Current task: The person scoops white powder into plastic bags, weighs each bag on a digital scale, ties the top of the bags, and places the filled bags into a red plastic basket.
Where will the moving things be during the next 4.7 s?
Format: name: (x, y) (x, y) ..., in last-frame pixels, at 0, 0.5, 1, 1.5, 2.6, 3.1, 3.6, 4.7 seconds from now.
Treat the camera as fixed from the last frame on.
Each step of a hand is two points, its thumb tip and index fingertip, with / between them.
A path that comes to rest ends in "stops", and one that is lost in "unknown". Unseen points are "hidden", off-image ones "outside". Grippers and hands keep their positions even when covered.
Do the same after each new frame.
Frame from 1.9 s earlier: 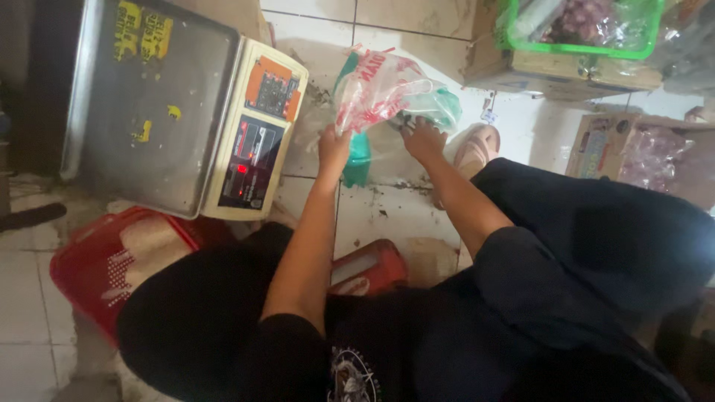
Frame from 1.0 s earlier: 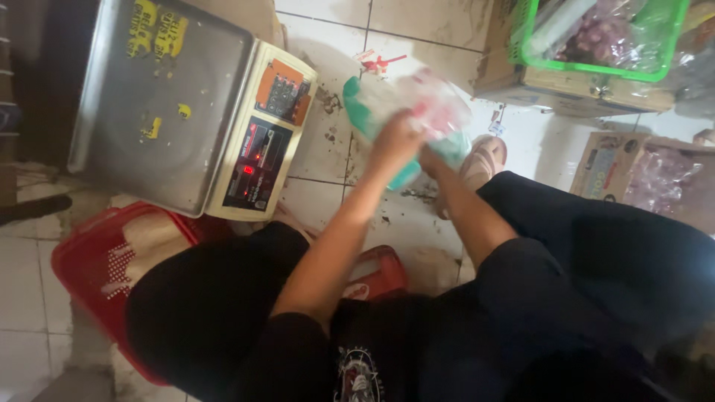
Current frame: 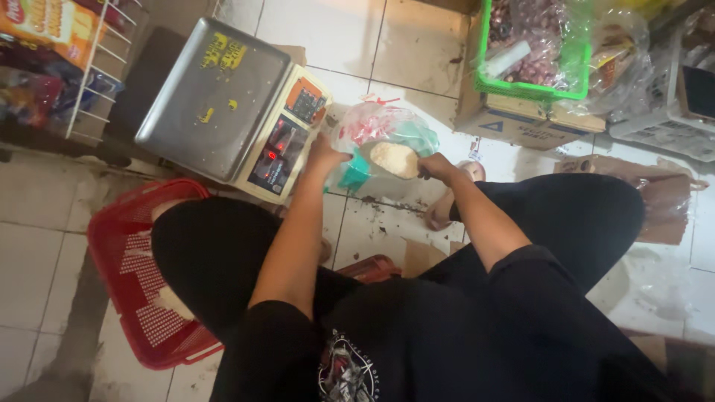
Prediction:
metal scoop: (397, 160) (406, 147) (402, 148) (398, 144) (385, 128) (422, 132) (413, 166) (402, 153)
large plastic bag with red and green print: (382, 145) (375, 178) (375, 178) (375, 178) (375, 178) (375, 178) (375, 178) (389, 145)
small clear plastic bag for powder: hidden (342, 149) (352, 148) (367, 164) (359, 154) (277, 132) (215, 132) (210, 100)
left hand: (349, 156)/(330, 134) (335, 135)/(324, 124) (360, 125)/(347, 127) (364, 121)/(362, 125) (359, 113)/(371, 113) (270, 90)/(275, 90) (227, 133)/(199, 141) (352, 175)/(346, 174)
right hand: (415, 162)/(416, 171) (433, 149)/(432, 158) (434, 149)/(434, 158) (426, 143)/(427, 153) (391, 119)/(397, 105) (454, 127)/(461, 138) (440, 165)/(447, 174) (423, 157)/(423, 156)

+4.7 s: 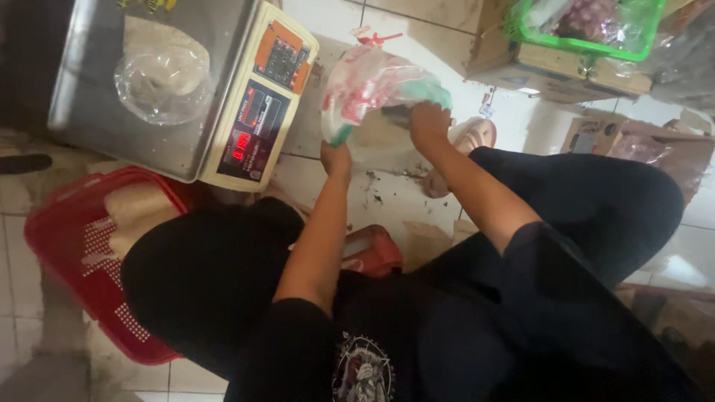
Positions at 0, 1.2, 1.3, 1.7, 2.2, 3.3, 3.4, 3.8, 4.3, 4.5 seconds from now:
metal scoop: (397, 114) hidden hidden (383, 131) (378, 127) (248, 102) (239, 93) (160, 52) (176, 83) (282, 114)
large plastic bag with red and green print: (382, 106) (394, 116) (394, 116) (376, 113) (350, 121) (308, 172) stops
small clear plastic bag for powder: (163, 73) (163, 73) (163, 73) (163, 73) (163, 73) (139, 108) (122, 105) (87, 85) (113, 112) (126, 130)
left hand: (340, 140)/(333, 138) (401, 126)/(411, 127) (409, 123)/(415, 124) (354, 114)/(349, 107) (320, 135)/(298, 134) (189, 100)/(177, 96) (185, 95)/(174, 92) (137, 76)/(133, 70) (121, 119)/(107, 112) (133, 138)/(101, 136)
right hand: (420, 118)/(420, 116) (385, 145)/(386, 145) (385, 144)/(385, 143) (401, 138)/(399, 142) (404, 137)/(401, 141) (291, 106)/(294, 115) (282, 97)/(286, 103) (184, 47)/(192, 34) (215, 82)/(226, 74) (315, 122)/(320, 121)

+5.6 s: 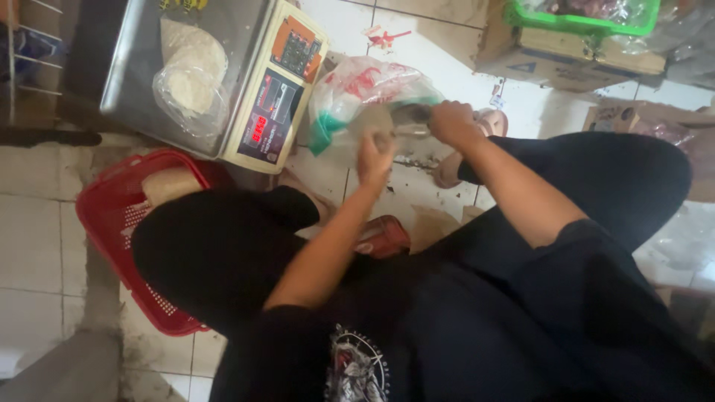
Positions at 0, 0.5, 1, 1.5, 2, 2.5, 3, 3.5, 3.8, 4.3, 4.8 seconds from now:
metal scoop: (409, 116) (391, 113) (417, 118) (422, 133) (426, 148) (404, 153) (350, 134) (241, 98) (275, 95) (337, 90) (416, 102)
large plastic bag with red and green print: (371, 112) (384, 118) (400, 122) (421, 136) (419, 144) (379, 171) (369, 195) stops
small clear plastic bag for powder: (192, 78) (192, 78) (192, 78) (192, 78) (192, 78) (192, 78) (214, 105) (213, 89) (215, 92) (221, 85) (207, 92)
left hand: (394, 138)/(377, 132) (380, 151)/(379, 159) (368, 158)/(372, 162) (465, 148)/(474, 142) (396, 138)/(403, 139) (340, 158)/(313, 151) (220, 129)/(191, 134) (215, 118)/(218, 120) (207, 109)/(216, 112) (218, 120)/(187, 121) (271, 125)/(231, 98)
right hand: (435, 120)/(440, 119) (405, 113)/(402, 107) (425, 118)/(427, 115) (422, 153)/(422, 151) (441, 159)/(437, 161) (437, 154)/(440, 161) (380, 131)/(383, 136) (267, 92)/(278, 96) (232, 71)/(233, 69) (360, 124)/(368, 95) (416, 139)/(425, 131)

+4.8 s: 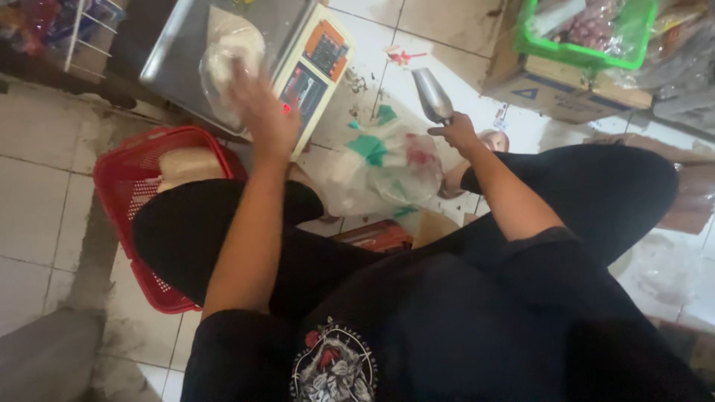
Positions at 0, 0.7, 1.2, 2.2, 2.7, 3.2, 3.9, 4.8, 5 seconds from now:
metal scoop: (432, 96) (436, 107) (419, 124) (429, 38) (490, 18) (480, 26) (422, 99) (428, 124) (422, 119)
large plastic bag with red and green print: (382, 168) (407, 157) (402, 159) (391, 128) (414, 130) (412, 135) (398, 135) (418, 111) (418, 111)
left hand: (294, 99)/(261, 67) (383, 173)/(353, 124) (369, 155)/(356, 154) (385, 132)/(363, 100) (376, 97)/(374, 87) (377, 102)/(360, 69) (363, 114)/(364, 113) (408, 124)/(411, 86) (395, 106)/(406, 71)
right hand: (430, 133)/(438, 126) (423, 152)/(447, 116) (425, 150)/(444, 127) (432, 82)/(431, 82) (473, 76)/(467, 61) (470, 79)/(471, 66) (449, 128)/(453, 118) (441, 133)/(444, 130) (444, 134)/(444, 132)

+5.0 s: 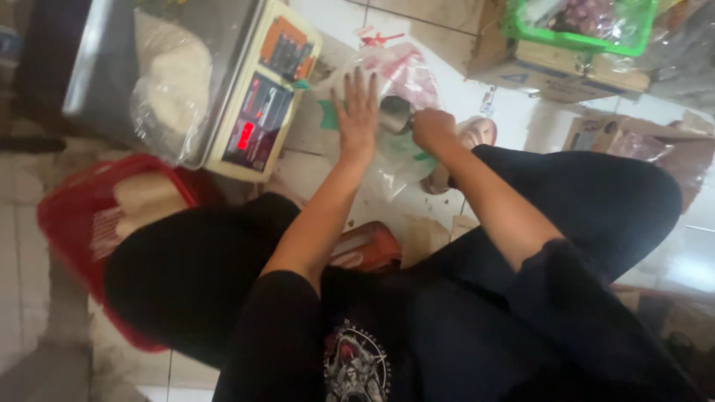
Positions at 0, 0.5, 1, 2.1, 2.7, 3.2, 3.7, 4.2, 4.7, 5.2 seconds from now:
metal scoop: (394, 114) (393, 146) (401, 141) hidden (383, 158) (343, 138) (210, 119) (185, 91) (147, 39) (264, 71)
large plastic bag with red and green print: (385, 112) (395, 109) (397, 113) (418, 103) (350, 188) (330, 220) (320, 199) (316, 202) (321, 204) (325, 206)
left hand: (364, 105)/(372, 68) (362, 104)/(354, 80) (367, 109)/(355, 95) (442, 135)/(440, 118) (324, 142)/(324, 132) (301, 174)/(312, 164) (325, 163)/(332, 159) (329, 166)/(335, 160) (334, 164)/(341, 162) (326, 167)/(333, 162)
right hand: (418, 129)/(419, 126) (416, 158)/(418, 158) (419, 151)/(420, 149) (413, 106)/(413, 109) (408, 154)/(410, 161) (374, 130)/(376, 134) (237, 108)/(260, 117) (204, 86)/(233, 77) (184, 44)/(184, 35) (291, 66)/(328, 75)

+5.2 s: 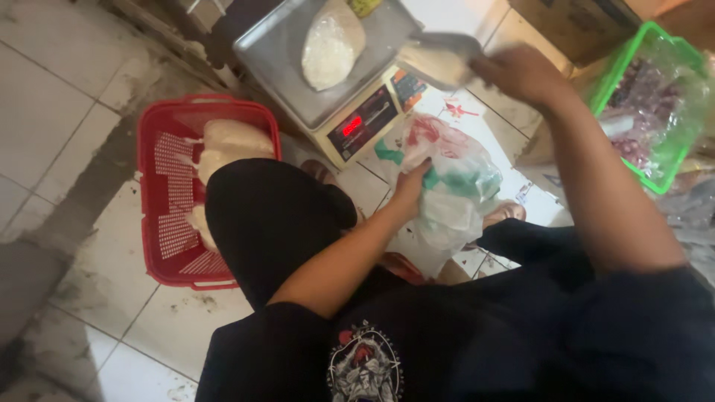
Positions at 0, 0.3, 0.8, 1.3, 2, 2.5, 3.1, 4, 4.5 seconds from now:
metal scoop: (439, 60) (538, 134) (533, 248) (456, 175) (461, 174) (465, 174) (480, 194) (474, 170) (558, 152)
large plastic bag with red and green print: (447, 188) (450, 180) (489, 178) (473, 168) (533, 193) (490, 150) (464, 140) (415, 159) (476, 129)
left hand: (430, 162)/(433, 161) (425, 156)/(429, 151) (452, 157)/(455, 149) (465, 155)/(464, 144) (579, 262)/(572, 239) (485, 165)/(485, 125) (447, 143)/(444, 115) (400, 143)/(393, 119) (473, 99)/(470, 94)
right hand: (473, 63)/(487, 82) (576, 161)/(574, 168) (587, 269)/(580, 249) (467, 185)/(475, 192) (491, 171)/(483, 170) (482, 185)/(474, 192) (518, 211)/(510, 213) (512, 194)/(501, 195) (578, 198)/(563, 199)

